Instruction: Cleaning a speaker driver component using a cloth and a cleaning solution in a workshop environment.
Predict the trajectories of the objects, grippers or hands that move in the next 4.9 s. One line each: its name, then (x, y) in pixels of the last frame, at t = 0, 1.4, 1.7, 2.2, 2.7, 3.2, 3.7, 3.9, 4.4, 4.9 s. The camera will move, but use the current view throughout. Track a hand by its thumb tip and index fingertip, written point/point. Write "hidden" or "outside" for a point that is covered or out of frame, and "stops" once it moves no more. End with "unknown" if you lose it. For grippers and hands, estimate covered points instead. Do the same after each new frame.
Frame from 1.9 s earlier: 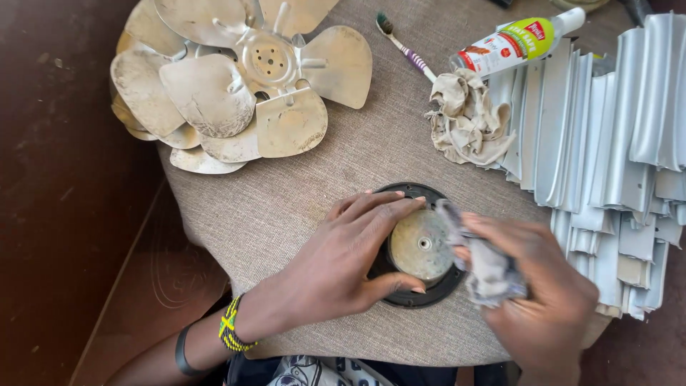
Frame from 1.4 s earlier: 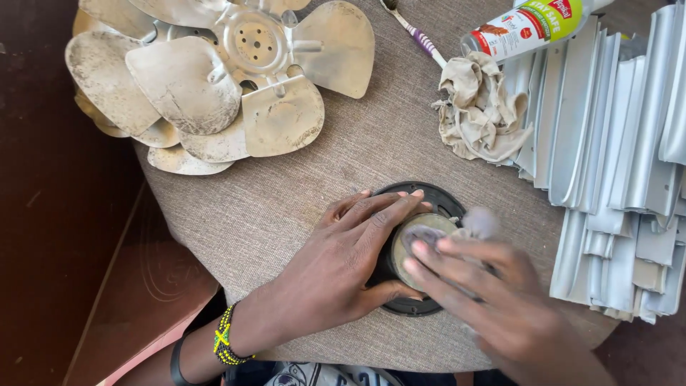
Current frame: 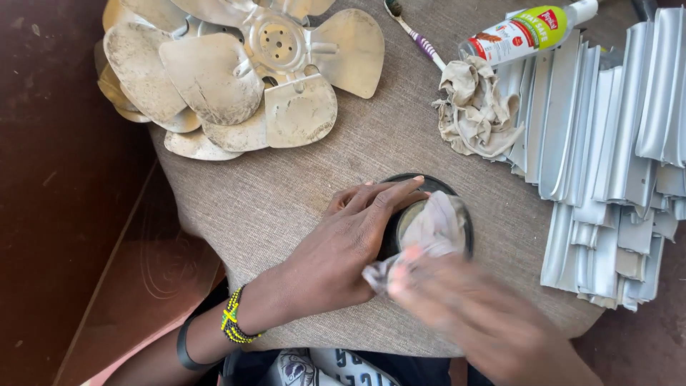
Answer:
round black speaker driver with metal magnet: (422, 229) (421, 215) (424, 216) (431, 220) (442, 227) (451, 234) (459, 245) (454, 248) (441, 245) (439, 243)
small grey cleaning cloth: (427, 238) (440, 244) (515, 248) (455, 248) (458, 269) (443, 329) (479, 308) (384, 333) (409, 295) (522, 286)
left hand: (403, 267)/(420, 187) (425, 259)/(395, 153) (425, 272)/(397, 158) (436, 272)/(435, 182) (438, 276)/(452, 203) (442, 283)/(453, 207) (436, 259)/(454, 207) (429, 257)/(453, 211) (414, 252)/(448, 210) (413, 248)/(451, 207)
right hand: (437, 338)/(397, 289) (444, 292)/(423, 236) (549, 263)/(541, 219) (488, 285)/(476, 227) (454, 288)/(469, 262) (441, 343)/(447, 322) (483, 316)/(491, 299) (388, 338)/(382, 325) (397, 298)/(408, 284) (520, 282)/(543, 282)

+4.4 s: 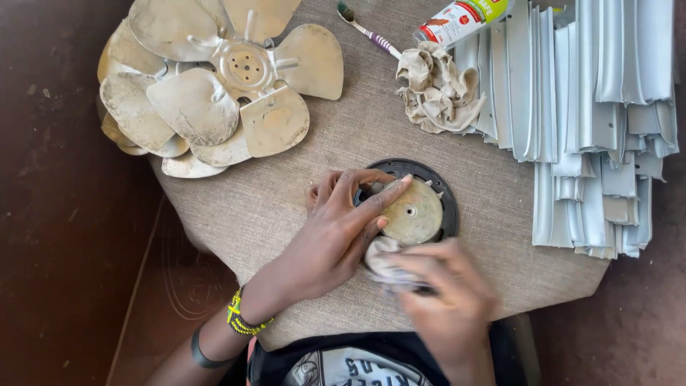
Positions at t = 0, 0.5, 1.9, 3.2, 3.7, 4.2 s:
round black speaker driver with metal magnet: (407, 211) (406, 210) (429, 186) (381, 183) (392, 188) (398, 193)
small grey cleaning cloth: (392, 266) (505, 245) (477, 205) (433, 145) (444, 149) (429, 143)
left hand: (382, 221)/(410, 179) (383, 219)/(411, 176) (412, 126)/(409, 137) (370, 216)/(346, 132) (371, 204)/(358, 144) (373, 209)/(353, 148)
right hand: (384, 272)/(388, 255) (504, 242)/(522, 236) (509, 237)/(498, 198) (460, 141)/(426, 124) (471, 147)/(438, 120) (473, 174)/(413, 157)

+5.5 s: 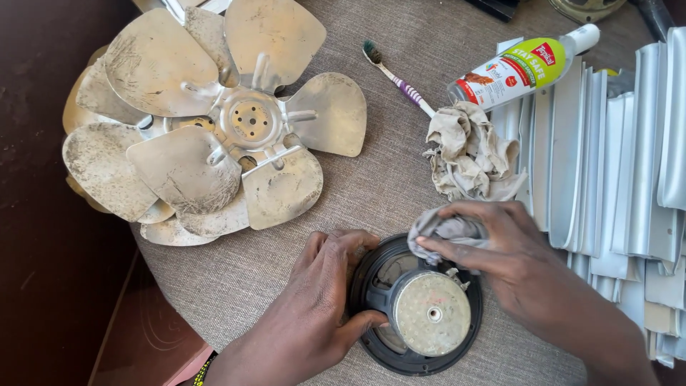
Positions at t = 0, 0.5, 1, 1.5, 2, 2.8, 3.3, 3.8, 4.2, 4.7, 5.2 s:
round black speaker driver with metal magnet: (420, 307) (424, 308) (426, 309) (438, 311) (453, 312) (447, 314) (447, 310) (446, 312) (444, 311) (442, 310) (438, 306)
small grey cleaning cloth: (445, 233) (451, 234) (457, 239) (524, 291) (486, 316) (479, 277) (484, 277) (492, 299) (504, 278) (498, 301) (485, 289)
left hand: (390, 317)/(377, 243) (386, 316)/(374, 245) (387, 319)/(374, 248) (418, 357)/(423, 260) (466, 364)/(468, 298) (467, 374)/(464, 304) (463, 371)/(467, 299) (465, 371)/(466, 303) (461, 371)/(460, 303) (459, 370)/(460, 301) (454, 364)/(457, 301)
right hand: (476, 258)/(420, 242) (492, 263)/(423, 243) (503, 271)/(432, 243) (550, 322)/(529, 269) (490, 337)/(481, 287) (483, 307)/(466, 259) (496, 315)/(458, 271) (518, 355)/(476, 305) (503, 313)/(494, 278) (482, 323)/(488, 294) (514, 328)/(475, 282)

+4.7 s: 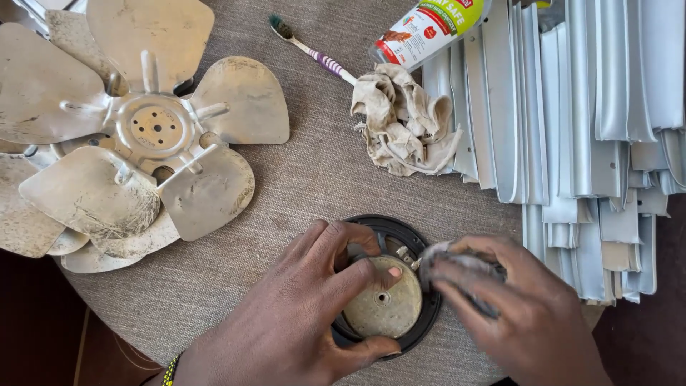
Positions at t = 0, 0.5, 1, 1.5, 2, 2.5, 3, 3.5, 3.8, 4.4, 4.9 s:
small grey cleaning cloth: (452, 268) (443, 256) (450, 272) (449, 290) (446, 318) (449, 266) (483, 299) (451, 293) (489, 285) (453, 270) (461, 280)
left hand: (402, 349)/(393, 279) (399, 344)/(391, 279) (400, 348)/(394, 283) (402, 349)/(395, 283) (403, 352)/(396, 283) (403, 361)/(406, 258) (410, 360)/(397, 252) (411, 342)/(385, 236) (404, 352)/(394, 229) (417, 346)/(403, 251) (418, 347)/(400, 260)
right hand: (440, 292)/(439, 263) (476, 291)/(430, 252) (481, 316)/(441, 277) (447, 353)/(435, 294) (463, 365)/(438, 328) (462, 310)/(429, 274) (490, 334)/(475, 295) (441, 336)/(426, 300) (492, 309)/(488, 282) (458, 310)/(434, 290) (454, 322)/(442, 297)

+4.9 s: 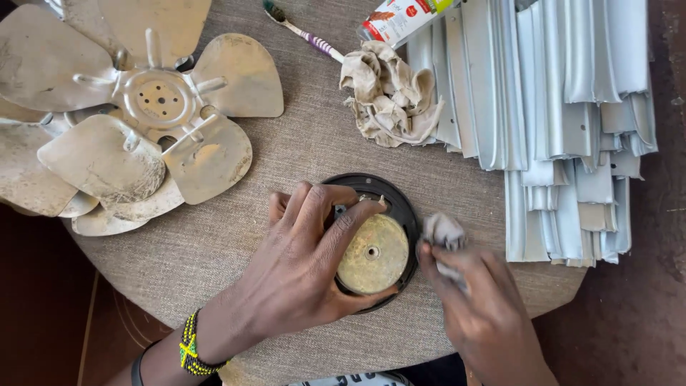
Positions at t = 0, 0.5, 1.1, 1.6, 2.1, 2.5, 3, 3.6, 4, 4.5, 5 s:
round black speaker driver with metal magnet: (363, 246) (363, 241) (361, 229) (355, 230) (349, 229) (350, 235) (347, 239) (347, 240) (349, 243) (359, 229) (353, 226)
small grey cleaning cloth: (444, 238) (430, 276) (434, 240) (431, 249) (467, 229) (414, 219) (397, 269) (408, 230) (404, 262) (412, 253) (413, 249)
left hand: (400, 290)/(380, 205) (402, 287)/(375, 200) (402, 269)/(362, 191) (400, 268)/(356, 188) (396, 260)/(353, 187) (372, 255)/(388, 196) (365, 244)/(380, 207) (366, 237)/(380, 206) (371, 243)/(382, 212) (394, 229)/(394, 201) (376, 274)/(412, 217)
right hand: (438, 278)/(426, 253) (413, 316)/(404, 295) (445, 276)/(435, 256) (451, 280)/(437, 257) (463, 254)/(465, 227) (406, 264)/(398, 243) (414, 298)/(377, 293) (398, 275)/(386, 261) (418, 299)/(383, 290) (388, 272)/(412, 234) (422, 261)/(408, 236)

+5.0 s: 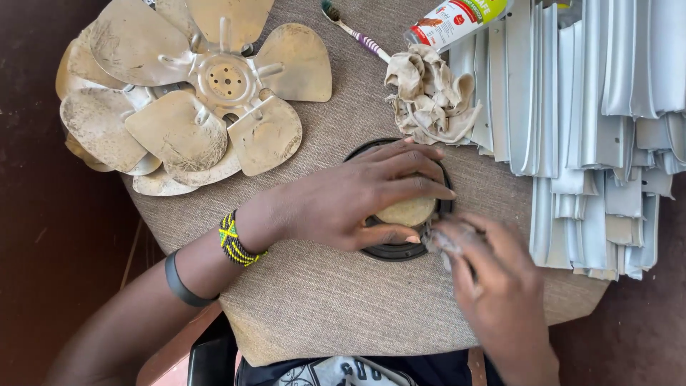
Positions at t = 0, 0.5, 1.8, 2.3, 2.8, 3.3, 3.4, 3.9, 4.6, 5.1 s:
round black speaker driver with metal magnet: (399, 200) (395, 197) (393, 199) (398, 200) (395, 199) (398, 184) (399, 183) (398, 189) (393, 185) (397, 189)
small grey cleaning cloth: (444, 238) (462, 209) (441, 249) (453, 242) (419, 272) (455, 236) (435, 234) (427, 249) (425, 236) (353, 272)
left hand: (418, 242)/(454, 199) (416, 231)/(453, 193) (418, 233)/(452, 192) (409, 241)/(453, 192) (413, 233)/(451, 189) (416, 238)/(436, 145) (422, 244)/(441, 146) (425, 255)/(442, 163) (431, 240)/(424, 156) (435, 243)/(432, 156)
right hand: (451, 251)/(441, 224) (457, 246)/(431, 233) (444, 258)/(431, 257) (467, 255)/(444, 242) (434, 278)/(427, 265) (464, 242)/(454, 230) (443, 239)/(433, 238) (416, 254)/(412, 262) (426, 251)/(428, 255) (367, 285)/(357, 287)

